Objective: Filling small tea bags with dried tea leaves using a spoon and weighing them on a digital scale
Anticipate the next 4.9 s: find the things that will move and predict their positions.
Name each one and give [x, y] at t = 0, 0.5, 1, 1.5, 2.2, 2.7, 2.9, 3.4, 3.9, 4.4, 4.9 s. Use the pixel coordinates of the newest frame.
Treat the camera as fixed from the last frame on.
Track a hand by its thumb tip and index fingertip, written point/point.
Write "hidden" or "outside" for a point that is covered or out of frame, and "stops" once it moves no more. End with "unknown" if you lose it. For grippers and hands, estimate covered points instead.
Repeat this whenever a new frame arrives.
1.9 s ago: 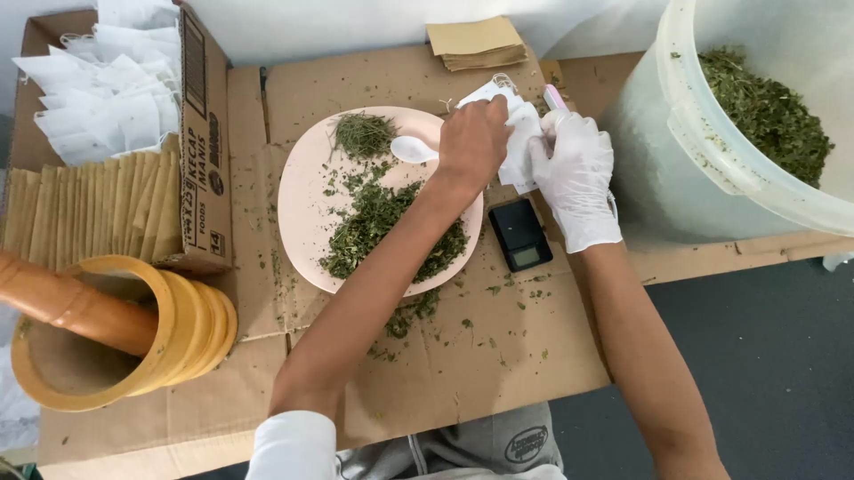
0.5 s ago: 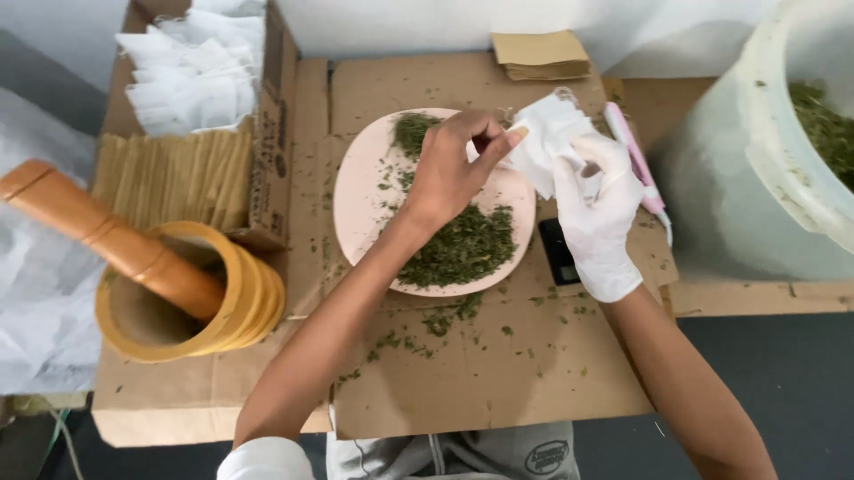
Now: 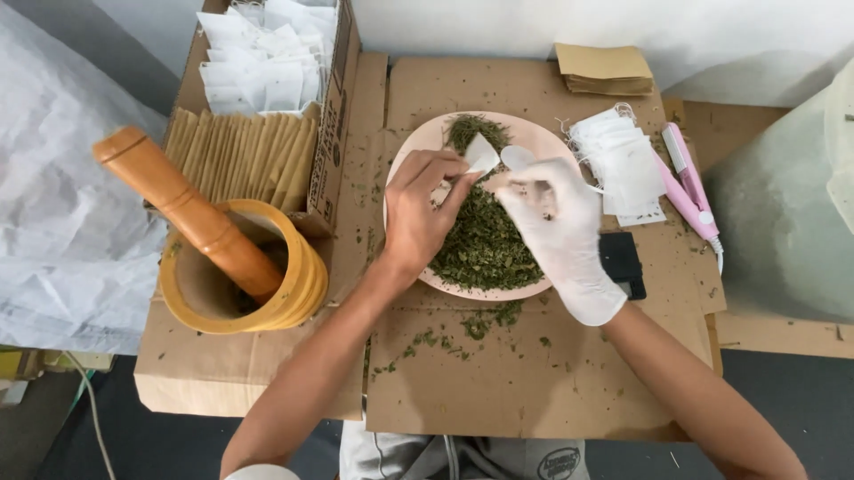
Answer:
white drawstring tea bag: [480, 156] [487, 162] [495, 160] [487, 193] [488, 193] [473, 198] [496, 168] [510, 192] [491, 198] [490, 202] [476, 199]
left hand: [474, 167]/[465, 167] [495, 199]/[501, 192] [497, 202]/[505, 195] [488, 188]/[491, 191] [498, 192]/[503, 186] [495, 186]/[501, 173] [504, 204]/[504, 186] [508, 211]/[510, 187] [491, 189]/[496, 168] [504, 226]/[499, 176] [485, 211]/[489, 180]
right hand: [506, 185]/[516, 177] [507, 191]/[516, 179] [505, 185]/[517, 180] [527, 199]/[533, 191] [503, 195]/[503, 191] [483, 211]/[476, 196] [517, 187]/[503, 192] [525, 182]/[500, 196] [504, 202]/[488, 212] [511, 192]/[489, 159] [541, 200]/[503, 193]

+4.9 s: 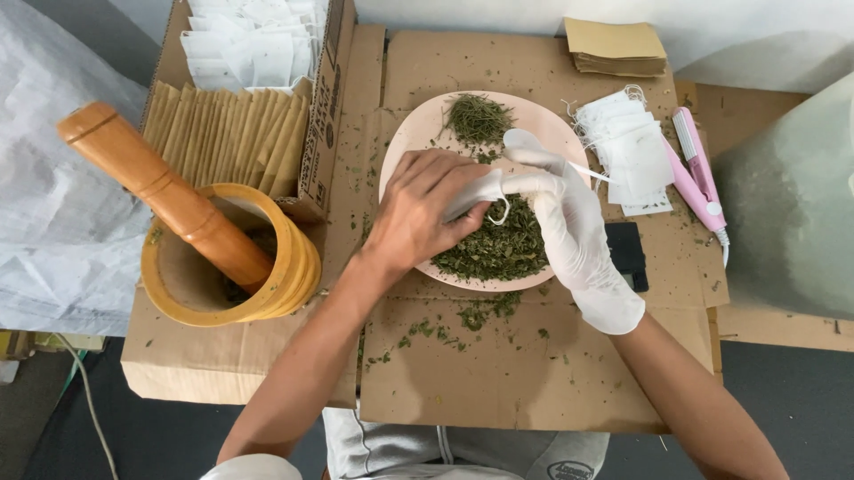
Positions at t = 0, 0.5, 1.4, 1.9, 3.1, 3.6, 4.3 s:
white drawstring tea bag: [476, 192] [438, 180] [441, 184] [443, 183] [456, 193] [468, 202] [453, 188]
white plastic spoon: [546, 156] [546, 156] [553, 165] [565, 172] [550, 167] [534, 187] [562, 176]
left hand: [486, 204]/[490, 172] [449, 190]/[447, 156] [451, 195]/[449, 155] [456, 198]/[451, 155] [469, 215]/[466, 167] [473, 222]/[480, 177] [464, 207]/[460, 161]
right hand: [545, 195]/[504, 186] [571, 168]/[578, 164] [579, 161]/[582, 146] [596, 145]/[582, 147] [586, 147]/[574, 152] [553, 179]/[543, 176] [606, 170]/[596, 172]

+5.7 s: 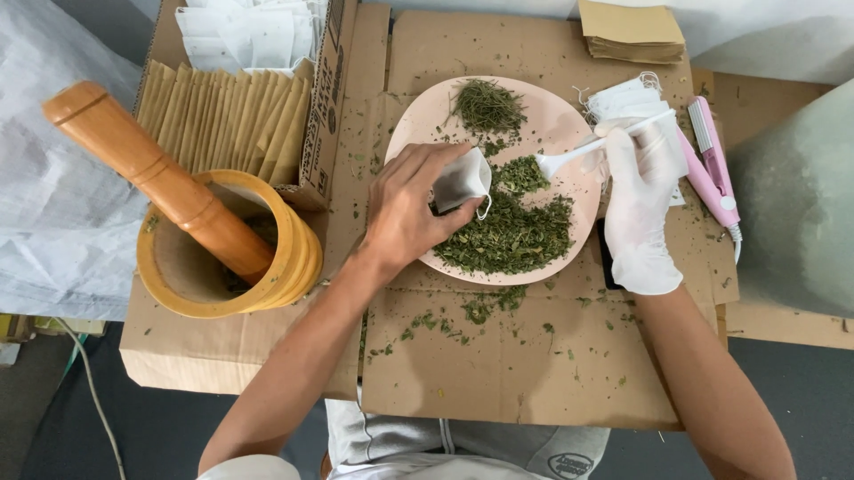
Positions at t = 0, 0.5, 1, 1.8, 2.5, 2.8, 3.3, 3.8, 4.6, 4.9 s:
white drawstring tea bag: [462, 180] [468, 192] [472, 200] [467, 196] [458, 186] [451, 183] [438, 150] [534, 154] [523, 182] [527, 187]
white plastic spoon: [574, 155] [560, 169] [540, 187] [540, 185] [526, 188] [521, 189] [504, 176] [502, 191] stops
left hand: [469, 204]/[466, 149] [482, 213]/[484, 164] [482, 217]/[489, 173] [482, 210]/[485, 167] [471, 198]/[469, 156] [469, 191]/[461, 148] [456, 162]/[427, 118] [565, 166]/[534, 106] [534, 172]/[541, 169] [529, 173]/[535, 178]
right hand: [615, 131]/[601, 134] [594, 160]/[580, 159] [551, 181]/[552, 175] [556, 180]/[555, 175] [543, 192]/[546, 186] [541, 199]/[545, 195] [519, 187]/[526, 177] [555, 180]/[550, 181] [541, 177]/[555, 168] [550, 171]/[554, 172]

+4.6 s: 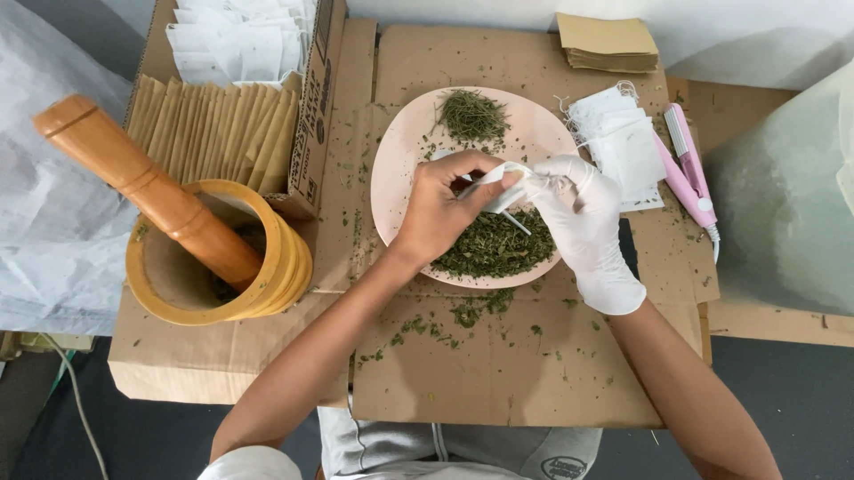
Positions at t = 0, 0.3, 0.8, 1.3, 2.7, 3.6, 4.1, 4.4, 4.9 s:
white drawstring tea bag: [504, 187] [508, 192] [506, 195] [512, 178] [449, 174] [455, 169] [451, 158] [454, 167] [451, 173]
white plastic spoon: [486, 195] [486, 195] [486, 195] [486, 195] [517, 142] [507, 163] [500, 162] [497, 168] [496, 178]
left hand: [514, 177]/[521, 174] [510, 178]/[515, 183] [512, 182]/[517, 182] [522, 216]/[517, 207] [428, 167]/[447, 165] [437, 168]/[432, 133] [427, 161]/[438, 154] [425, 167]/[433, 158] [424, 156]/[434, 158]
right hand: [522, 183]/[535, 173] [530, 176]/[534, 177] [532, 179]/[539, 178] [551, 167]/[554, 172] [566, 146]/[559, 146] [544, 161]/[537, 166] [534, 164]/[525, 163] [531, 171]/[514, 169] [522, 180]/[511, 175]

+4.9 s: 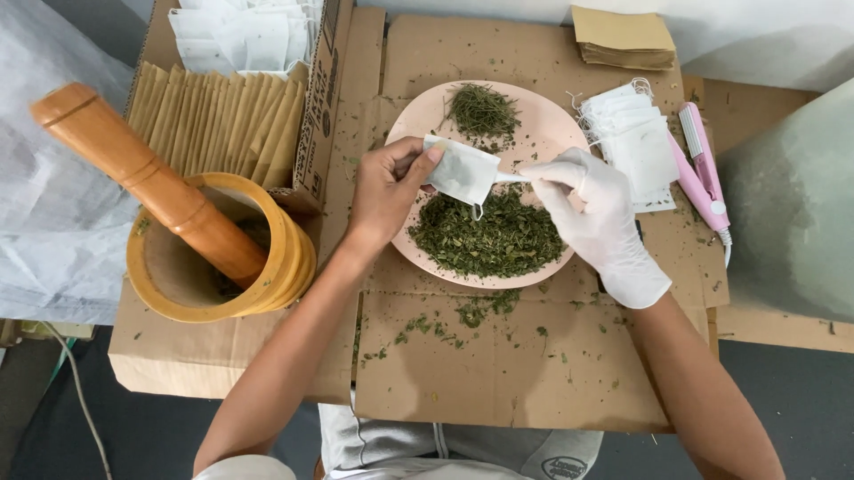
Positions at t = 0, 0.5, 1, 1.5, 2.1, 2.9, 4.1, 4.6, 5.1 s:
white plastic spoon: [510, 177] [511, 171] [504, 181] [509, 176] [520, 162] [516, 164] [513, 174] stops
right hand: [536, 179]/[524, 173] [539, 174]/[522, 168] [528, 183]/[514, 178] [535, 177]/[525, 170] [548, 170]/[542, 160] [548, 173]/[537, 161] [545, 174]/[530, 166] stops

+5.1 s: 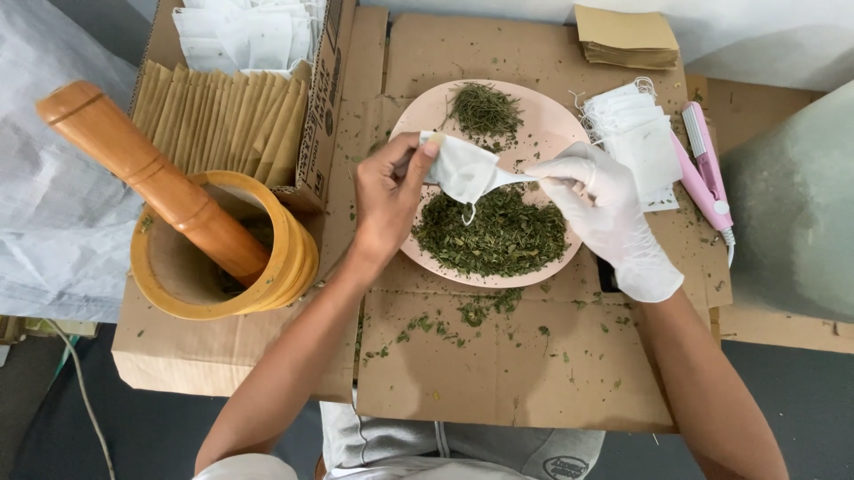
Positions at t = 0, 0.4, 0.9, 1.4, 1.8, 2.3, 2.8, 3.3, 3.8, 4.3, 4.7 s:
white drawstring tea bag: [459, 167] [452, 159] [469, 170] [444, 145] [476, 122] [499, 180] [530, 185] [548, 198] [568, 192] [565, 197] [608, 217]
white plastic spoon: [514, 177] [518, 169] [516, 175] [531, 147] [506, 184] [467, 172] stops
left hand: [427, 146]/[441, 147] [426, 138]/[441, 141] [437, 154]/[450, 154] [407, 134]/[421, 139] [443, 156]/[458, 160] [528, 218]/[530, 193] [527, 218]/[534, 202] [548, 198]/[560, 178] [572, 170]/[561, 209] [562, 177]/[567, 201] [616, 196]/[614, 218]
right hand: [545, 177]/[531, 170] [550, 175]/[539, 165] [538, 176]/[527, 170] [569, 156]/[559, 149] [522, 183]/[525, 153] [535, 183]/[536, 174] [551, 187]/[571, 185] [574, 190]/[588, 185] [637, 217]/[628, 208] [667, 303]/[646, 276] [627, 294]/[696, 252]

